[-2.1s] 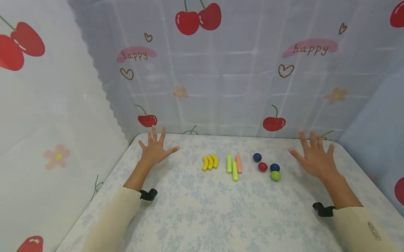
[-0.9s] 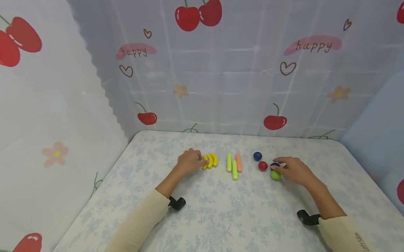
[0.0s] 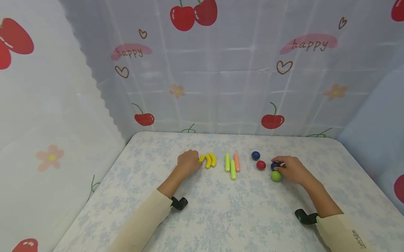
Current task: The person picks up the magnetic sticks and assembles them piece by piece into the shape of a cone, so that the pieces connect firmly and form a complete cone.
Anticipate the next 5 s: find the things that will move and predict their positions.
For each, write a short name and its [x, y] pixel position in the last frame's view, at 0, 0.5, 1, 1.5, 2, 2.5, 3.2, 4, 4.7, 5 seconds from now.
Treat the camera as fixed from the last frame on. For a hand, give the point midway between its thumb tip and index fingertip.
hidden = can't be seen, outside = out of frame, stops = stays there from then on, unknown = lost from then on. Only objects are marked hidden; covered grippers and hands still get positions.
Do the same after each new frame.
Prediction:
yellow curved magnetic stick: [201, 160] [197, 164] [202, 176] [211, 177] [215, 179] [220, 186] [221, 194] [215, 198] stops
dark blue magnetic ball: [275, 166] [277, 166] [273, 159] [257, 163] [243, 167] [236, 173] [230, 180] [223, 183] stops
left hand: [201, 164] [198, 167] [206, 172] [213, 177] [217, 179] [222, 185] [225, 189] [222, 193] stops
right hand: [275, 166] [276, 166] [272, 160] [257, 163] [244, 169] [236, 175] [230, 180] [223, 182] [219, 162] [219, 157]

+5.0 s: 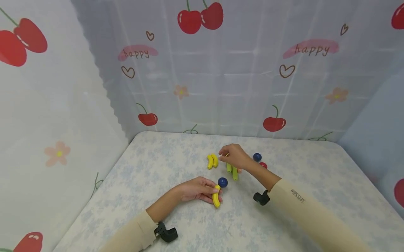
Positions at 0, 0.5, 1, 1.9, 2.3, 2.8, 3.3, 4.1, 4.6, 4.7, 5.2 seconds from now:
yellow curved magnetic stick: [215, 197] [216, 197] [215, 197] [216, 198] [216, 198] [216, 198] [216, 198] [216, 198] [217, 200] [217, 202] [217, 205]
yellow curved magnetic stick: [215, 160] [215, 160] [215, 160] [216, 158] [220, 157] [227, 165] [235, 175] [239, 183] [236, 184] [235, 184] [228, 181]
dark blue magnetic ball: [222, 183] [223, 183] [223, 183] [223, 183] [223, 183] [223, 183] [223, 183] [222, 182] [221, 183] [220, 184] [214, 189]
right hand: [221, 157] [216, 157] [215, 159] [215, 157] [219, 157] [225, 166] [233, 175] [237, 184] [233, 185] [232, 184] [228, 181]

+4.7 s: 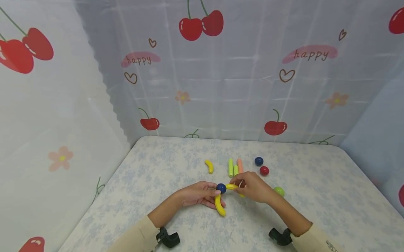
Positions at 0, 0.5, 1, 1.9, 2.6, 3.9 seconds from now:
yellow curved magnetic stick: [236, 188] [230, 185] stops
dark blue magnetic ball: [221, 188] [215, 193] stops
right hand: [234, 188] [230, 185] [228, 185] [244, 169] [266, 179] [274, 193]

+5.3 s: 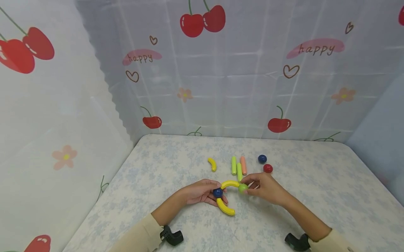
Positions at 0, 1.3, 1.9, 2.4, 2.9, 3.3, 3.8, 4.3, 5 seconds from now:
yellow curved magnetic stick: [224, 209] [229, 216] [227, 214] [228, 211] stops
yellow curved magnetic stick: [230, 183] [222, 190] [214, 193] stops
yellow curved magnetic stick: [213, 164] [213, 164] [213, 164] [213, 164] [213, 164] [213, 163] [214, 163] [217, 161] [232, 176]
dark blue magnetic ball: [218, 193] [215, 205] stops
green magnetic ball: [243, 188] [235, 190] [225, 187] [222, 186] stops
left hand: [226, 189] [224, 192] [220, 189] stops
right hand: [243, 188] [235, 190] [226, 186] [226, 173] [218, 162] [213, 161] [212, 162] [215, 161] [230, 176]

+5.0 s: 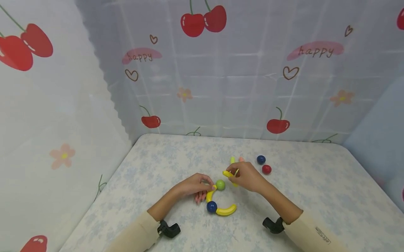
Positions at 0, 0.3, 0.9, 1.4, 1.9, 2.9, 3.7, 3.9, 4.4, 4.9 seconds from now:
yellow curved magnetic stick: [227, 211] [227, 211] [227, 211] [227, 211] [232, 217] [232, 217] [239, 219] [242, 219] [247, 211] [250, 206]
yellow curved magnetic stick: [210, 194] [209, 194] [210, 194] [211, 195] [212, 199] [212, 200] [214, 215] [216, 219] [223, 221] [229, 222]
yellow curved magnetic stick: [232, 177] [236, 182] [238, 187] [238, 188] [236, 191] [236, 191] [228, 192] [223, 192] [219, 192] [218, 194]
dark blue magnetic ball: [211, 207] [211, 207] [211, 207] [211, 207] [216, 214] [216, 214] [227, 225] [232, 226] [240, 220] [245, 216]
green magnetic ball: [220, 185] [220, 185] [220, 185] [222, 186] [221, 190] [221, 191] [215, 198] [213, 202] [214, 205] [216, 209]
left hand: [216, 189] [217, 189] [217, 189] [217, 190] [217, 193] [234, 184] [231, 192] [228, 193] [224, 192] [223, 193]
right hand: [229, 177] [233, 182] [234, 186] [234, 189] [234, 190] [237, 216] [238, 217] [239, 215] [244, 209] [245, 203]

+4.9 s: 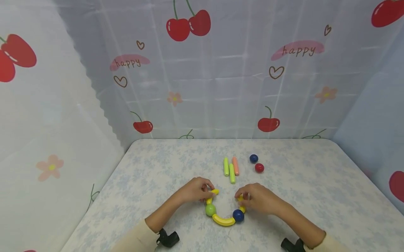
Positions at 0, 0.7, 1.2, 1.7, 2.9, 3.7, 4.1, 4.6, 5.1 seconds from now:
red magnetic ball: [259, 168] [259, 168] [260, 168] [260, 171] [238, 181] [228, 189] [227, 189] [222, 189] [221, 190]
right hand: [238, 203] [258, 165] [259, 169] [258, 173] [237, 182] [228, 190] [227, 190] [234, 190] [240, 204]

